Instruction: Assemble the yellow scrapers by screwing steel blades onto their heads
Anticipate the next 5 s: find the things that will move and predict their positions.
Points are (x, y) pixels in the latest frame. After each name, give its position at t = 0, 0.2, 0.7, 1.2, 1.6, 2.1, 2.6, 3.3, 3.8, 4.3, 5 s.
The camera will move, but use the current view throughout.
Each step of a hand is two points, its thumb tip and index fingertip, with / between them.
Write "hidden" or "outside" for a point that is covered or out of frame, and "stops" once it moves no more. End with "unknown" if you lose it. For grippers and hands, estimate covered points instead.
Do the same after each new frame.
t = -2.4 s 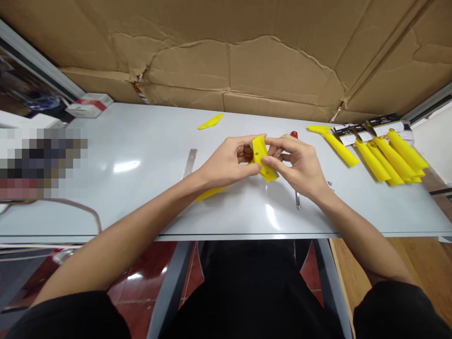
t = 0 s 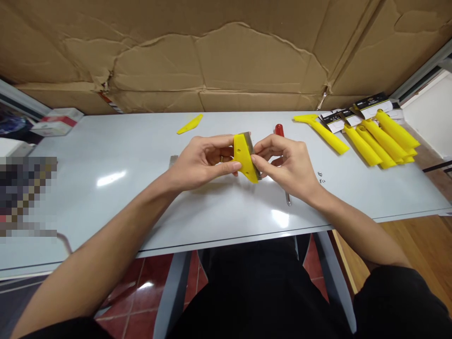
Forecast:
yellow scraper handle with head: (235, 160) (235, 162) (232, 168) (230, 165) (227, 162) (224, 160) (232, 154) (228, 156) (231, 154) (225, 158) (206, 158)
yellow clamp plate: (244, 158) (246, 159) (246, 159) (243, 154) (242, 149) (240, 144) (241, 145) (242, 144) (241, 145) (239, 142) hidden
steel blade: (252, 152) (253, 151) (255, 155) (249, 147) (249, 147) (247, 143) (247, 138) (249, 137) (248, 137) (245, 135) (260, 160)
left hand: (248, 172)/(257, 151) (250, 172)/(255, 154) (252, 170)/(258, 150) (246, 166)/(250, 135) (247, 158)/(249, 135) (244, 153)/(247, 140) (248, 159)/(251, 143) (253, 156)/(249, 154) (253, 151)/(247, 156) (251, 151)/(247, 154) (242, 168)/(238, 166)
right hand: (246, 162)/(253, 156) (244, 161)/(252, 156) (248, 162)/(246, 137) (253, 166)/(245, 158) (249, 161)/(251, 152) (253, 154)/(249, 154) (248, 159)/(250, 141) (246, 162)/(251, 141) (246, 163)/(251, 140) (249, 158)/(245, 137) (261, 142)/(262, 131)

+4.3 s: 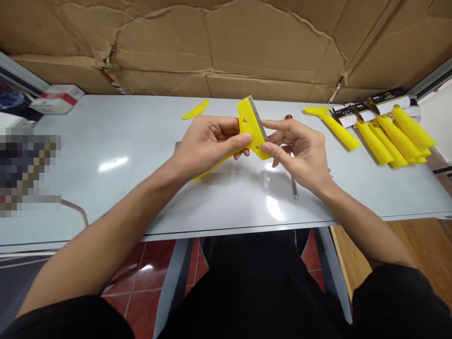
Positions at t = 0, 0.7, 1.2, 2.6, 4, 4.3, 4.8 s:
yellow scraper handle with head: (236, 145) (215, 144) (212, 150) (213, 147) (220, 153) (219, 152) (222, 155)
steel blade: (259, 121) (270, 150) (269, 155) (269, 154) (272, 165) (271, 165) (274, 169)
left hand: (265, 138)/(258, 143) (251, 157)/(246, 155) (252, 169)/(244, 174) (252, 163)/(248, 167) (260, 170)/(255, 170) (260, 173)/(258, 169) (260, 178)/(256, 175)
right hand: (263, 146)/(257, 124) (275, 130)/(275, 119) (271, 149)/(268, 144) (294, 130)/(291, 149) (272, 149)/(272, 147) (261, 154)/(264, 151) (261, 158)/(269, 135)

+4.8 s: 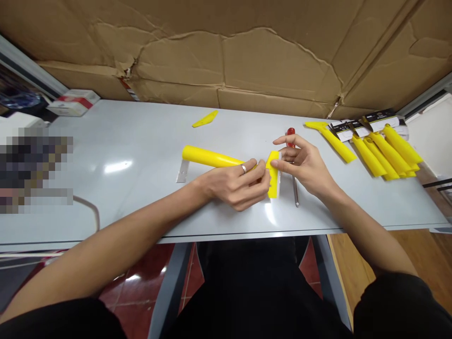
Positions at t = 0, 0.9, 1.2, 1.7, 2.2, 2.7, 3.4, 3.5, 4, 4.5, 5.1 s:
yellow scraper handle with head: (232, 163) (232, 159) (231, 159) (230, 160) (228, 157) (229, 155) (235, 142) (236, 148) (244, 164) (243, 170) (255, 156)
steel blade: (279, 177) (279, 169) (279, 166) (279, 159) (278, 159) (277, 159) (254, 105) (255, 112) (266, 130) (267, 131) (274, 136)
small steel screw: hidden (327, 183) (306, 179) (271, 177) hidden hidden hidden hidden hidden hidden hidden
small steel screw: hidden hidden hidden hidden hidden hidden (324, 186) (322, 186) (281, 152) (271, 157) hidden
left hand: (266, 185)/(261, 183) (267, 171)/(258, 177) (267, 170)/(258, 176) (269, 173)/(261, 173) (265, 172)/(261, 175) (257, 166)/(272, 171) (255, 126)/(241, 115) (256, 128)/(241, 120) (273, 148)/(254, 136) (277, 148)/(260, 139) (276, 151)/(261, 139)
right hand: (268, 167)/(274, 146) (326, 184)/(329, 185) (309, 182)/(309, 178) (272, 178)/(271, 178) (266, 181)/(276, 154) (276, 174)/(269, 161) (324, 190)/(324, 190) (326, 188)/(324, 188) (281, 157)/(279, 157) (272, 159)/(273, 157) (273, 163)/(276, 148)

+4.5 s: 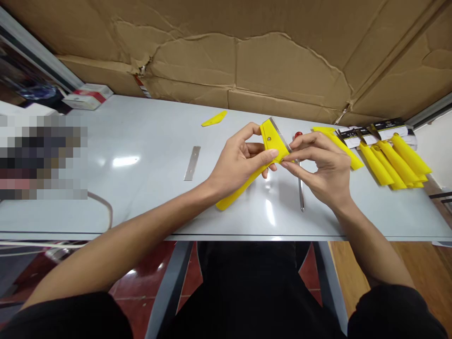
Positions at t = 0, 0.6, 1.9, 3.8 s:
yellow scraper handle with head: (254, 171) (266, 159) (259, 154) (244, 168)
steel blade: (280, 135) (287, 140) (279, 136) (283, 190)
left hand: (290, 152)/(271, 142) (288, 155)/(273, 142) (291, 166)/(268, 140) (269, 183)/(274, 194)
right hand: (283, 163)/(283, 161) (284, 166)/(286, 151) (301, 144)/(303, 135) (298, 152)/(300, 125)

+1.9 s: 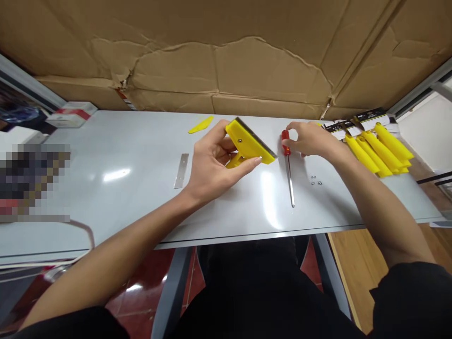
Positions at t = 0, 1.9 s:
yellow scraper handle with head: (240, 156) (232, 171)
steel blade: (257, 137) (272, 189)
left hand: (271, 165)/(247, 143) (258, 183)/(264, 194)
right hand: (288, 142)/(290, 133) (286, 150)/(286, 123)

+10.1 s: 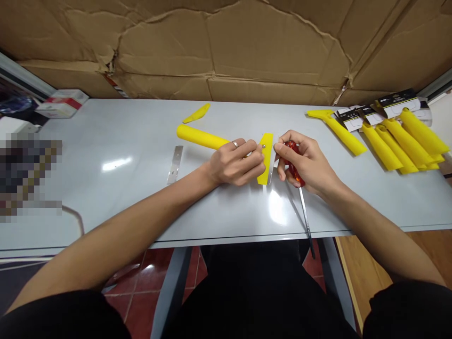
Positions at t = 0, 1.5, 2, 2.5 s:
red-handled screwdriver: (302, 193) (321, 168) (334, 142) (351, 107)
left hand: (259, 154)/(251, 167) (259, 144)/(251, 158) (263, 157)/(254, 169) (253, 148)/(249, 166)
right hand: (269, 141)/(277, 151) (318, 117)/(314, 104) unknown

